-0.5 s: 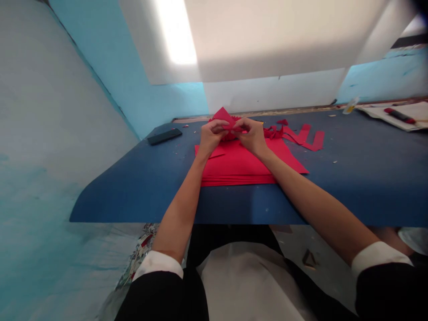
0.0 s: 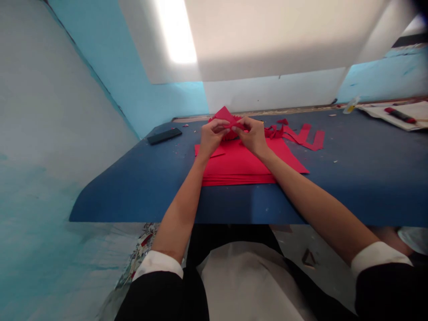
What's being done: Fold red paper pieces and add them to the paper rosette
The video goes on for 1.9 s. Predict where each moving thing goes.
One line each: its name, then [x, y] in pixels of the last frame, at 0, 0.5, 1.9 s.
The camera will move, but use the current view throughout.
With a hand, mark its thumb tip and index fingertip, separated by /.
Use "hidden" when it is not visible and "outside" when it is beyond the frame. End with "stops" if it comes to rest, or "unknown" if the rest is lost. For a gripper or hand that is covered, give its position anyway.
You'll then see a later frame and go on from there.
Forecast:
left hand: [230, 129]/[228, 125] [234, 128]/[228, 129] [229, 127]/[227, 135]

